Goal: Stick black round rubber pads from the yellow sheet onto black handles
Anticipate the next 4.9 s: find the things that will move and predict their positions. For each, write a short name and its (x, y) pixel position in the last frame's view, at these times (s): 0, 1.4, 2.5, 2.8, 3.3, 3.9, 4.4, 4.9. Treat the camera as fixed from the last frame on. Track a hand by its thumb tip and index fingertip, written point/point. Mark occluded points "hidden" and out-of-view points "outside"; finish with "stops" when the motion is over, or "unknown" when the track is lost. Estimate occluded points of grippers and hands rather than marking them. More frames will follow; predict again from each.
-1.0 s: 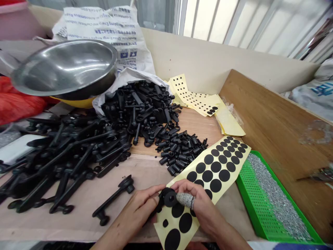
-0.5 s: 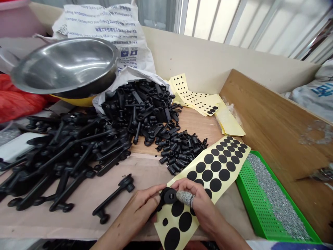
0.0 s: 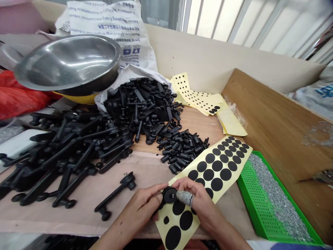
yellow sheet of black round pads: (208, 178) (208, 178) (201, 174) (200, 174) (202, 173) (201, 173) (206, 172) (206, 172)
black plastic crank handle: (161, 201) (154, 206) hidden hidden hidden hidden hidden hidden
black plastic crank handle: (115, 194) (115, 194) (115, 194) (115, 194) (115, 194) (119, 187) (156, 197) (161, 203)
black round rubber pad: (170, 195) (165, 203) hidden hidden hidden hidden hidden hidden
black round rubber pad: (173, 237) (173, 237) (173, 237) (173, 237) (162, 219) (162, 238) (179, 197) (175, 196)
left hand: (164, 194)/(172, 186) (163, 202)/(168, 196) (137, 249)/(149, 232) (154, 233)/(168, 220) (159, 233)/(167, 219) (119, 192)/(121, 175) (157, 202)/(165, 187) (164, 207)/(171, 190)
right hand: (178, 196)/(183, 198) (175, 194)/(170, 198) (189, 227)/(170, 219) (185, 227)/(170, 219) (184, 225)/(171, 221) (171, 236)/(172, 233) (183, 196)/(190, 199) (181, 198)/(186, 200)

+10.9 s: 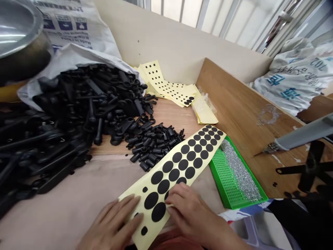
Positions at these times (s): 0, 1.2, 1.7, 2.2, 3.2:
yellow sheet of black round pads: (174, 174) (182, 166) (180, 167) (176, 167) (174, 169)
black plastic crank handle: hidden hidden (79, 175) (96, 177) (132, 200)
black plastic crank handle: hidden hidden (74, 166) (86, 173) (79, 187)
black round rubber pad: (169, 197) (158, 215) (157, 215) (155, 214) (145, 198)
left hand: (130, 230)/(142, 217) (116, 214)/(128, 202) (61, 178)/(75, 163) (86, 186)/(96, 177) (138, 207)/(148, 186)
right hand: (169, 210)/(166, 214) (161, 215)/(165, 218) unknown

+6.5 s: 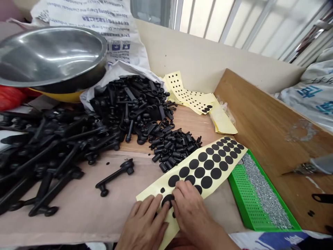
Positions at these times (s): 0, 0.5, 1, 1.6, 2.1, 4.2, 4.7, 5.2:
black plastic crank handle: (114, 176) (114, 176) (122, 174) (149, 201) (156, 204) (148, 218) hidden hidden
black round rubber pad: (168, 201) (166, 205) (166, 211) (172, 200) (169, 199) (159, 213) hidden hidden
left hand: (162, 219)/(169, 205) (155, 218)/(163, 211) (122, 177)/(127, 170) (158, 200)/(153, 197) (166, 210)/(168, 194) (155, 217)/(160, 202) unknown
right hand: (179, 200)/(173, 203) (175, 209)/(172, 211) (180, 218)/(176, 216) (182, 199)/(186, 201) (179, 199)/(183, 200) (162, 212)/(151, 209) (186, 191)/(183, 193) (181, 195)/(177, 197)

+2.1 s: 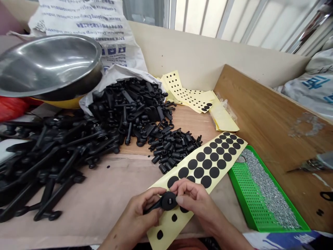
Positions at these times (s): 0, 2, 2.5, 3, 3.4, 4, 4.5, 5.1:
yellow sheet of black round pads: (198, 174) (198, 174) (192, 176) (190, 178) (195, 172) stops
black plastic crank handle: (156, 206) (147, 220) hidden hidden hidden hidden hidden hidden
black round rubber pad: (169, 201) (158, 216) hidden hidden hidden hidden hidden hidden
black round rubber pad: hidden hidden (178, 194) (174, 198) (172, 203) (171, 207) (170, 206) (169, 204)
left hand: (165, 212)/(168, 196) (154, 220)/(160, 204) unknown
right hand: (177, 201)/(182, 202) (160, 214)/(150, 211) (186, 192)/(183, 194) (182, 196)/(178, 199) (182, 196)/(177, 202) (184, 208)/(181, 210) unknown

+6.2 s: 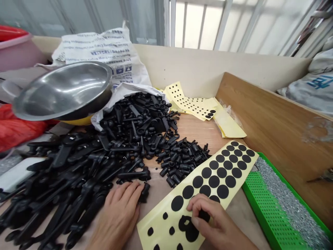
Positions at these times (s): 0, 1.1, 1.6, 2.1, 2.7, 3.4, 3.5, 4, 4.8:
black plastic crank handle: hidden hidden (189, 218) (182, 211) (181, 213) (180, 215) (180, 214) (178, 214) (173, 217)
black plastic crank handle: (136, 189) (153, 185) stops
black round rubber pad: (185, 223) (188, 180) (195, 176) (193, 201) (192, 203) (190, 205) (190, 205) (187, 207) (182, 213)
right hand: (195, 218)/(200, 224) (199, 182)/(197, 189) (204, 176)/(203, 181) (200, 197)/(205, 204) (200, 201)/(203, 205) (197, 202)/(202, 206) (196, 203)/(202, 207) (196, 206)/(200, 210) (197, 203)/(190, 210)

